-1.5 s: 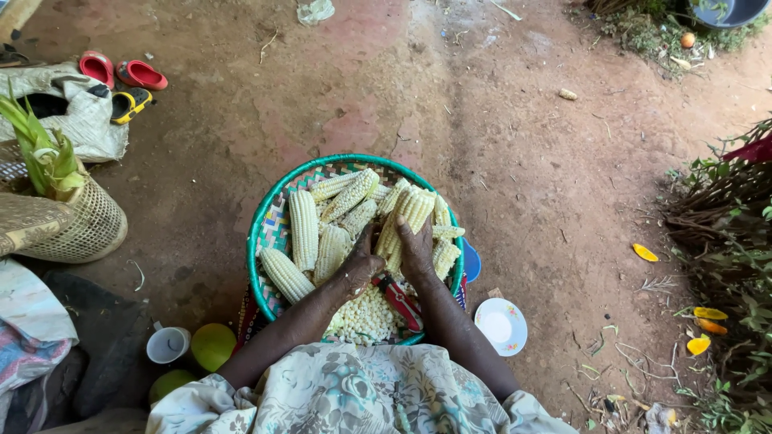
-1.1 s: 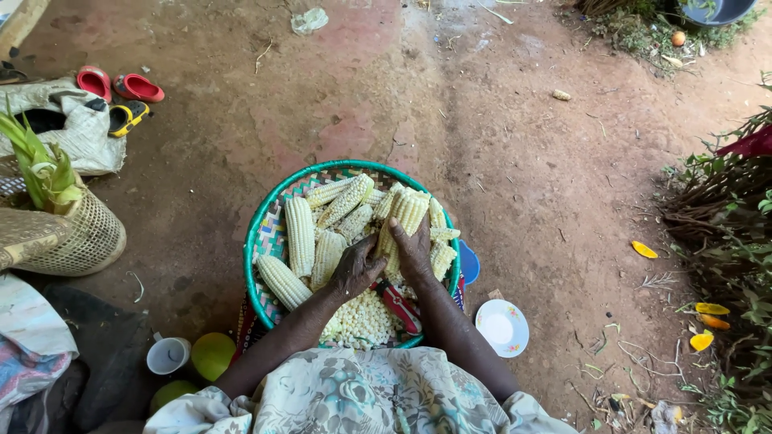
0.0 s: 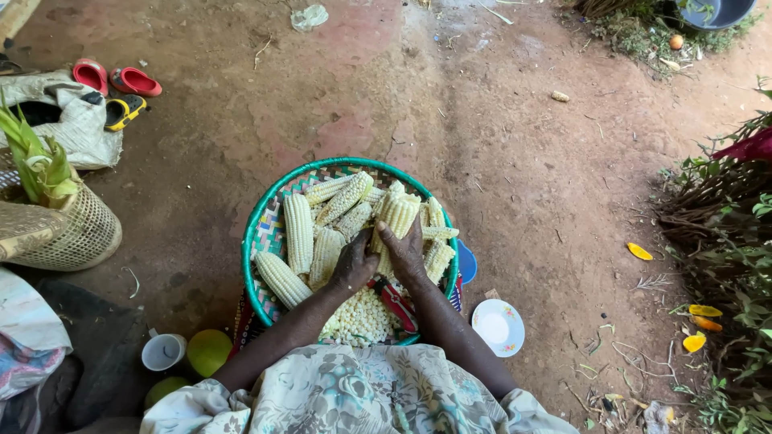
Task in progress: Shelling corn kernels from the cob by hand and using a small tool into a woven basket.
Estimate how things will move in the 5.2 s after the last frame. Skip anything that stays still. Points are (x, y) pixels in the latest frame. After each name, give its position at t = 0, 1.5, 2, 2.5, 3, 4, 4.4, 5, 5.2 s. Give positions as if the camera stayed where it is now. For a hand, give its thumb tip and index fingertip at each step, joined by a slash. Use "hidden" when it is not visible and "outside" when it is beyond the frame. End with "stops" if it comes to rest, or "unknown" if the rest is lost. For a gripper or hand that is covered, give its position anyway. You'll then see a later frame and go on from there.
pale yellow corn cob: (394, 227) (392, 227) (393, 228) (392, 230) (392, 231) (391, 230) (392, 230) (399, 222) (408, 211)
left hand: (377, 250)/(380, 228) (386, 250)/(381, 224) (382, 249)/(386, 223) (382, 248)/(382, 224) (379, 243)/(391, 225) (383, 248)/(388, 218) (385, 245)/(388, 219) (397, 222)/(392, 204) (408, 200)/(399, 184)
right hand: (371, 223)/(398, 197) (388, 208)/(406, 185) (399, 206)/(412, 185) (389, 212)/(408, 190) (396, 210)/(406, 187) (396, 210)/(399, 190) (399, 208)/(406, 190) (416, 204)/(412, 183) (424, 194)/(408, 176)

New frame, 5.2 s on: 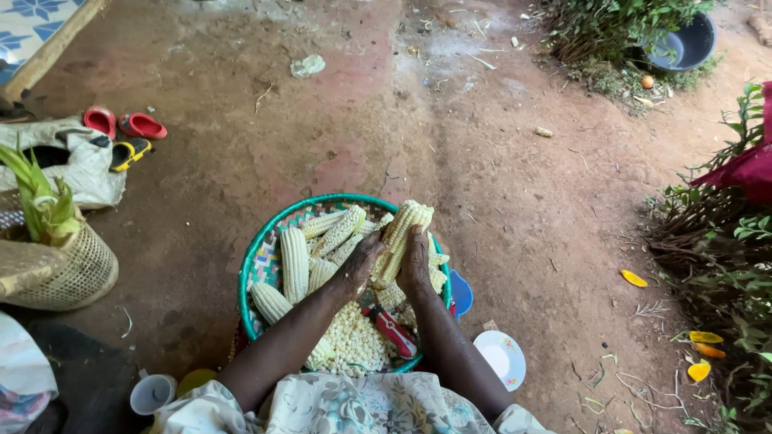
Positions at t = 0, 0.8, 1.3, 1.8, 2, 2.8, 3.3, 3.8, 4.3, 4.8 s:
pale yellow corn cob: (401, 241) (374, 227) (377, 228) (376, 231) (376, 231) (375, 234) stops
left hand: (399, 231)/(391, 216) (372, 234)/(368, 214) (378, 233)/(365, 212) (368, 239)/(374, 215) (368, 237)/(371, 216) (371, 238)/(371, 221) (368, 240)/(368, 217) (372, 238)/(371, 217) (374, 236)/(373, 216) (369, 240)/(370, 216)
right hand: (414, 224)/(399, 208) (382, 204)/(374, 191) (386, 209)/(371, 197) (389, 210)/(369, 201) (386, 213)/(371, 201) (374, 216)/(380, 197) (382, 216)/(380, 197) stops

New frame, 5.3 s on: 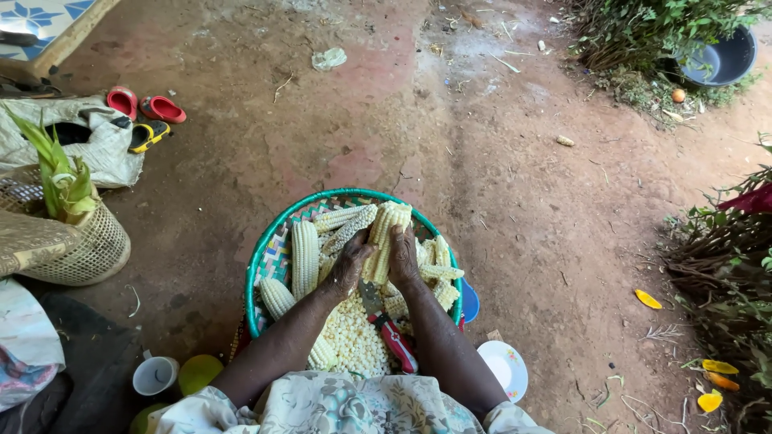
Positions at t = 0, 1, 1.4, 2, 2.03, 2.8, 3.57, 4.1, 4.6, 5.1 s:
left hand: (386, 242)/(386, 218) (373, 257)/(380, 232) (389, 242)/(379, 226) (370, 251)/(370, 237) (369, 253)/(370, 236) (373, 249)/(376, 232) (390, 241)/(389, 223) (376, 268)/(378, 231) (385, 243)/(385, 221) (375, 264)/(381, 229)
right hand: (394, 220)/(390, 203) (377, 229)/(388, 206) (392, 213)/(395, 199) (377, 227)/(392, 208) (381, 224)/(393, 207) (385, 223)/(400, 214) (403, 217)/(396, 207) (385, 226)/(401, 214) (393, 216)/(395, 203) (389, 226)/(393, 210)

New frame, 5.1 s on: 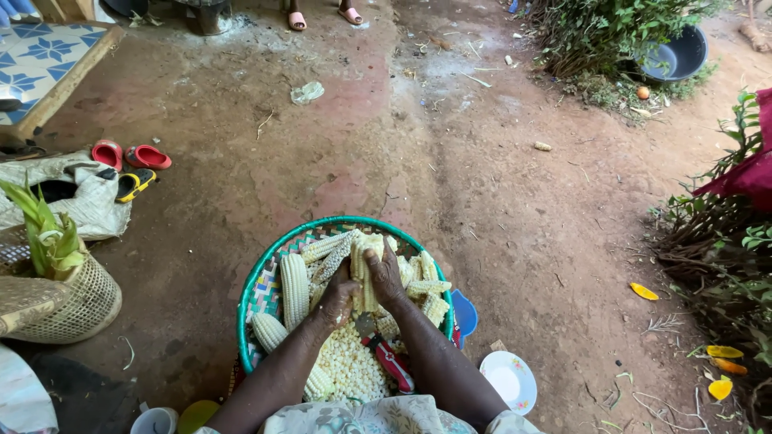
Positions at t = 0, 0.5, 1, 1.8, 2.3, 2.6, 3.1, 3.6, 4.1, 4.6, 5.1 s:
left hand: (363, 288)/(367, 253) (362, 274)/(367, 252) (368, 262)/(369, 245) (360, 277)/(370, 256) (372, 281)/(368, 246) (373, 271)/(367, 249) (364, 276)/(363, 254) (354, 287)/(362, 254) (370, 280)/(368, 248) (368, 274)/(365, 252) (367, 271)/(365, 252)
right hand: (372, 250)/(376, 234) (365, 254)/(381, 236) (383, 245)/(383, 232) (371, 258)/(375, 239) (382, 241)/(388, 228) (375, 241)/(373, 226) (366, 244)/(385, 237) (373, 247)/(374, 238) (388, 236)/(379, 234) (381, 247)/(379, 242) (376, 243)/(377, 231)

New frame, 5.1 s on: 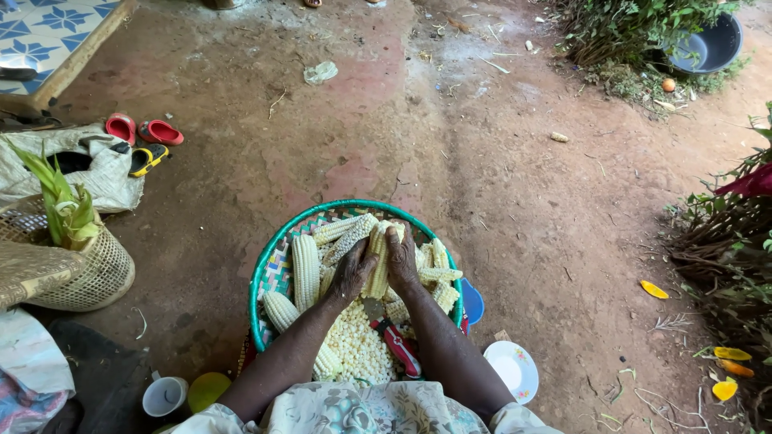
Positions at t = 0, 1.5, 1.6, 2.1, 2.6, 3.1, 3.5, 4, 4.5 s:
left hand: (380, 252)/(378, 233) (380, 243)/(386, 229) (377, 244)/(384, 230) (385, 246)/(381, 225) (372, 272)/(379, 238) (378, 247)/(379, 225) (373, 270)/(376, 242) (383, 253)/(383, 232) (376, 267)/(379, 239)

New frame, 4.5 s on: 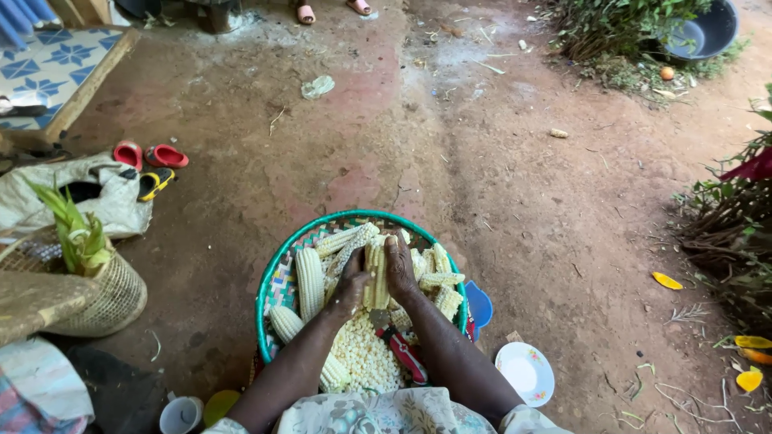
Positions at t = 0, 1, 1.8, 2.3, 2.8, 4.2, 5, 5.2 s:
left hand: (376, 276)/(378, 249) (378, 262)/(381, 237) (373, 259)/(379, 240) (375, 256)/(380, 242) (380, 263)/(378, 246) (372, 257)/(377, 243) (376, 260)/(368, 236) (369, 266)/(368, 238)

